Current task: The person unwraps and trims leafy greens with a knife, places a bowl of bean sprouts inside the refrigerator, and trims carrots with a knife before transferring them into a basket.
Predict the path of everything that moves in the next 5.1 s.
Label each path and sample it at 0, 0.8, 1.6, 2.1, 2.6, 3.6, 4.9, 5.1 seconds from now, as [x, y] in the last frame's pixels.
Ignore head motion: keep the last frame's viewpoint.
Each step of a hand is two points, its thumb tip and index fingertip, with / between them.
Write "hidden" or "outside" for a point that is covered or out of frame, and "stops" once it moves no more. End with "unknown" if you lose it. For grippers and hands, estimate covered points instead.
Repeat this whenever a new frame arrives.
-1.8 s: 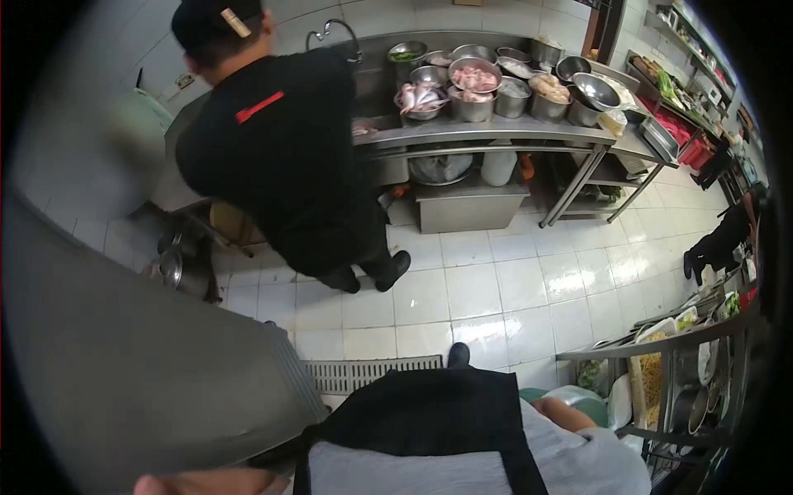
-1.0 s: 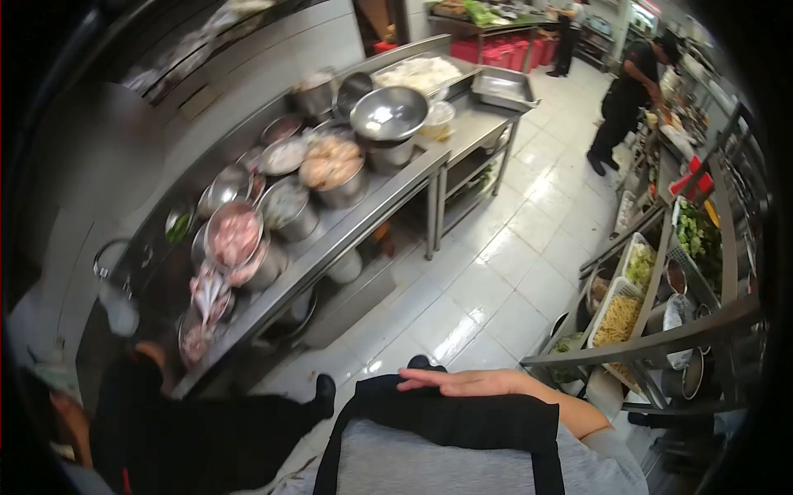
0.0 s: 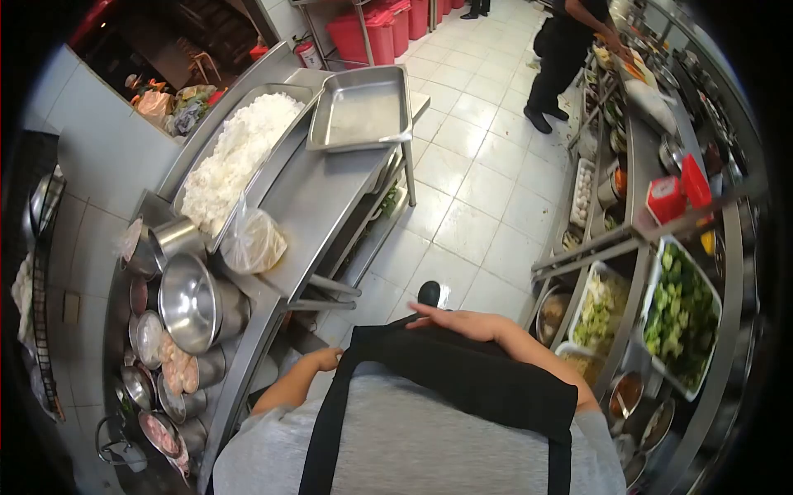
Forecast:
white plastic basket: hidden hidden hidden [382, 7] [363, 123] [314, 39] [255, 120] [255, 120]
left hand: [344, 364]/[344, 350] [481, 83]/[486, 65] outside outside/[399, 7] [378, 111]/[370, 120] [338, 34]/[335, 34] [220, 95]/[204, 99] [218, 102]/[214, 107]
right hand: [435, 316]/[413, 307] [553, 90]/[544, 85] [500, 32]/[493, 33] [441, 0]/[433, 14] [427, 20]/[421, 21] [345, 27]/[339, 32] [225, 79]/[221, 83] [211, 95]/[208, 101]

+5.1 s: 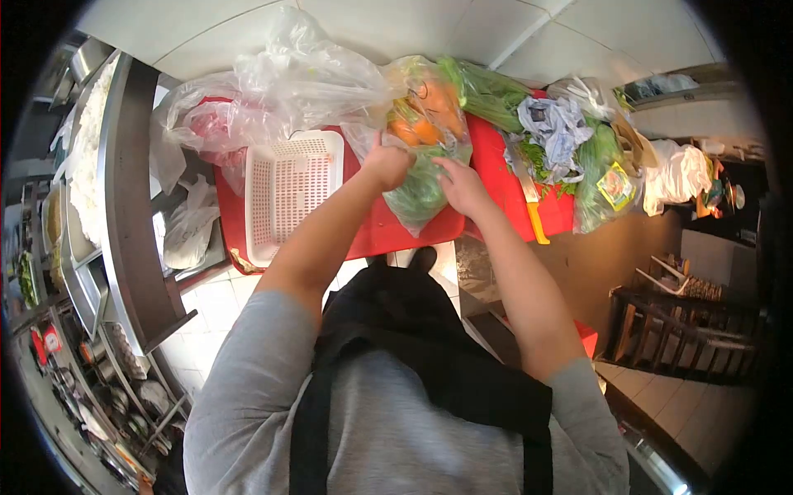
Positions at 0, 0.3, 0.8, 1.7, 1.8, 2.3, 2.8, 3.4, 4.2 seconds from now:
wrapped bundle of leafy greens: [419, 189] [419, 189] [414, 185] [406, 143] [403, 108] [361, 253] [294, 365] [266, 388] [262, 354]
large clear plastic bag with black writing: [415, 146] [409, 142] [386, 151] [384, 174] [374, 171] [301, 228] stops
left hand: [394, 177]/[409, 162] [414, 169]/[424, 155] [406, 237]/[408, 225] [406, 257]/[406, 233] [408, 257]/[402, 224] [356, 321]/[337, 282] [304, 406]/[291, 384] [271, 416]/[271, 404] [244, 400]/[249, 399]
right hand: [440, 179]/[437, 163] [446, 179]/[437, 148] [418, 199]/[388, 158] [435, 126]/[431, 111] [438, 100]/[435, 81] [383, 215]/[353, 180] [283, 359]/[290, 353] [250, 385]/[263, 390] [254, 350]/[256, 356]

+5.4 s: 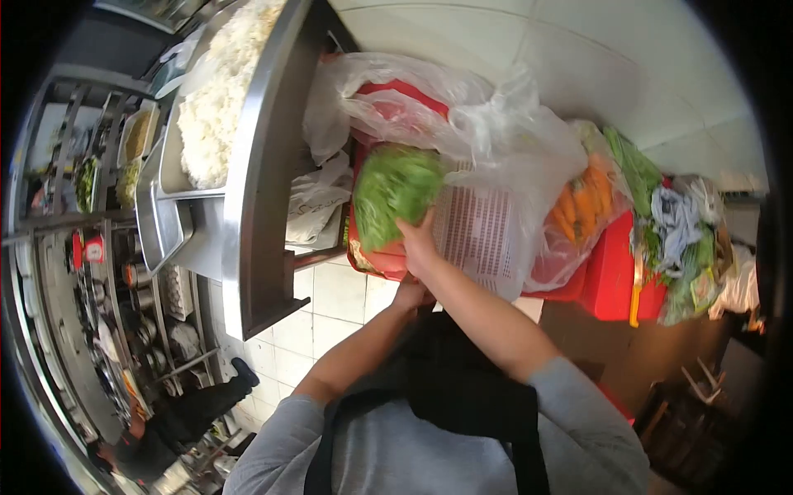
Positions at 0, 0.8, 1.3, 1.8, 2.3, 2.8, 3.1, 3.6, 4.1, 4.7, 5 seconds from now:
white plastic basket: [477, 233] [502, 214] stops
wrapped bundle of leafy greens: [396, 192] [411, 183] stops
large clear plastic bag with black writing: [558, 198] [568, 197] [584, 208] [589, 217] [603, 212] [583, 219] [596, 218] [611, 204] [583, 213] [589, 210] [574, 213]
yellow plastic bag of carrots: [582, 200] [582, 200] [582, 200] [582, 200] [582, 200] [582, 200] [582, 200] [582, 200] [582, 200] [582, 200] [602, 196]
left hand: [436, 275]/[432, 265] [530, 237]/[561, 207] [567, 295]/[566, 289] [590, 208]/[593, 204] [585, 215]/[585, 203] [618, 198]/[630, 179] [609, 194]/[625, 182] [608, 131]/[620, 110] [585, 133]/[597, 127] [612, 168]/[617, 158] [595, 146]/[583, 144]
right hand: [396, 219]/[418, 201] [548, 271]/[564, 248] [606, 216]/[602, 201] [607, 226]/[607, 212] [649, 178]/[649, 170] [609, 195]/[616, 190] [658, 190]/[657, 193] [664, 226]/[678, 213] [559, 285]/[563, 259] [630, 196]/[634, 184] [620, 198]/[625, 189]

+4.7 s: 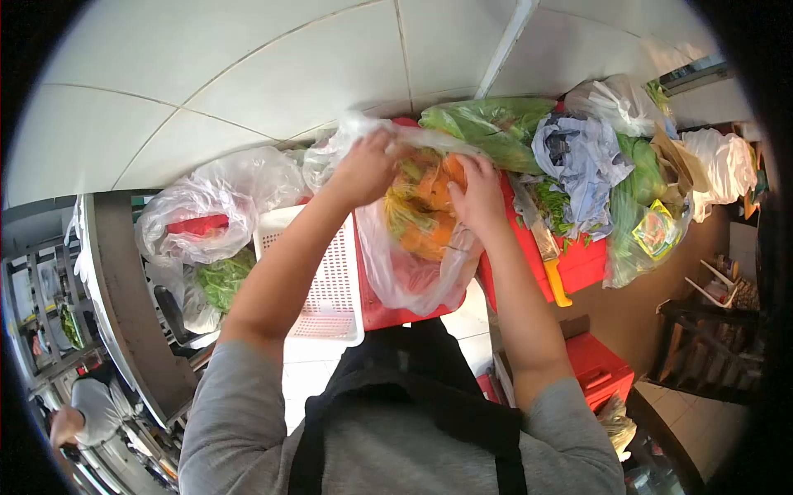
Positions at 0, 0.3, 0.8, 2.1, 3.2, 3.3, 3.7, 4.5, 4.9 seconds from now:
yellow plastic bag of carrots: [421, 204] [415, 198] [419, 207] [445, 222] [414, 202] stops
knife with yellow handle: [543, 243] [543, 243] [543, 243] [543, 243] [543, 243] [543, 243] [539, 242] [407, 231] [402, 218]
carrot: hidden hidden hidden hidden [358, 202] [358, 202] [371, 213] [362, 244] [357, 300]
left hand: [397, 164]/[402, 145] [393, 134]/[389, 134] [438, 193]/[443, 174] [447, 204]/[447, 182] [312, 167]/[312, 145] [354, 185]/[362, 177] [360, 205]/[369, 196] [377, 252]/[363, 226] [388, 288]/[383, 256]
right hand: [451, 180]/[453, 160] [437, 189]/[445, 172] [447, 194]/[456, 181] [474, 214]/[473, 193] [497, 216]/[500, 208] [515, 228]/[523, 216] [536, 280]/[555, 268] [423, 300]/[435, 286] [425, 287]/[436, 269]

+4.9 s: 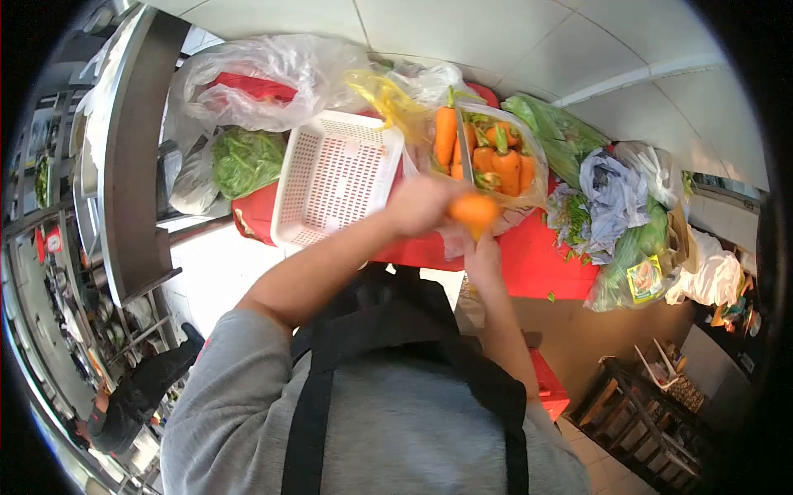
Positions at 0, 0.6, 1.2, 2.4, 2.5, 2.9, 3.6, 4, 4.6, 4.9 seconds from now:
knife with yellow handle: [467, 167] [540, 192] [550, 196] [479, 162] [503, 172] [549, 207] [571, 214] [478, 184] [490, 146] [533, 177]
carrot: [465, 208] [330, 193] stops
carrot: [445, 134] [445, 134] [477, 125] [380, 164] [335, 166] [314, 180] stops
carrot: [507, 171] [507, 171] [507, 171] [507, 171] [507, 171] [510, 167] [507, 141] [446, 161] [445, 205] [357, 170]
left hand: [450, 219]/[459, 188] [445, 143]/[426, 129] [493, 144]/[484, 107] [393, 185]/[378, 156] [356, 180]/[332, 150] [518, 180]/[497, 146] [516, 175]/[509, 121] [428, 178]/[437, 149] [438, 220]/[447, 181] [382, 179]/[357, 150]
right hand: [465, 235]/[477, 224] [507, 245]/[509, 249] [506, 268]/[516, 262] [473, 227]/[485, 224] [487, 237]/[495, 237] [517, 271]/[519, 270] [527, 274]/[530, 270] [483, 257]/[494, 247] [485, 218]/[498, 209] [507, 240]/[513, 239]

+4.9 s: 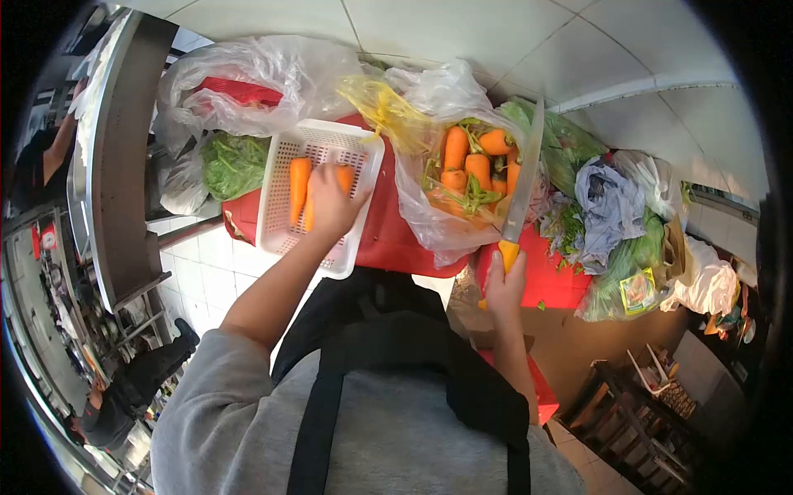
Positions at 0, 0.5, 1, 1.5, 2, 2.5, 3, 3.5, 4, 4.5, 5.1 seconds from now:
knife with yellow handle: [524, 192] [530, 213] [483, 204] [461, 160] [539, 209] [533, 214] [472, 206] [436, 161] [510, 172] [540, 213] [552, 223]
carrot: [454, 181] [464, 184] [459, 164] [456, 225] [289, 219] stops
carrot: [496, 141] [496, 141] [496, 141] [496, 141] [495, 140] [490, 175] [441, 179] [409, 163] [346, 174] [307, 209] [307, 209]
carrot: [455, 148] [455, 148] [455, 148] [455, 148] [455, 148] [455, 148] [455, 148] [455, 148] [455, 148] [457, 141] [480, 143]
left hand: [369, 187]/[343, 157] [474, 197]/[451, 174] [462, 187]/[450, 150] [443, 233]/[446, 191] [480, 164]/[473, 136] [488, 198]/[491, 155] [436, 196]/[439, 162] [415, 183]/[414, 145] [363, 194]/[343, 163] [461, 152]/[441, 137] [487, 158]/[477, 124]
right hand: [495, 253]/[503, 252] [499, 275]/[508, 272] [482, 279]/[495, 267] [466, 239]/[482, 228] [502, 274]/[511, 271] [502, 285]/[514, 275] [469, 281]/[482, 270] [449, 240]/[462, 226] [491, 235]/[503, 230] [506, 277]/[513, 274] [511, 287]/[515, 284]

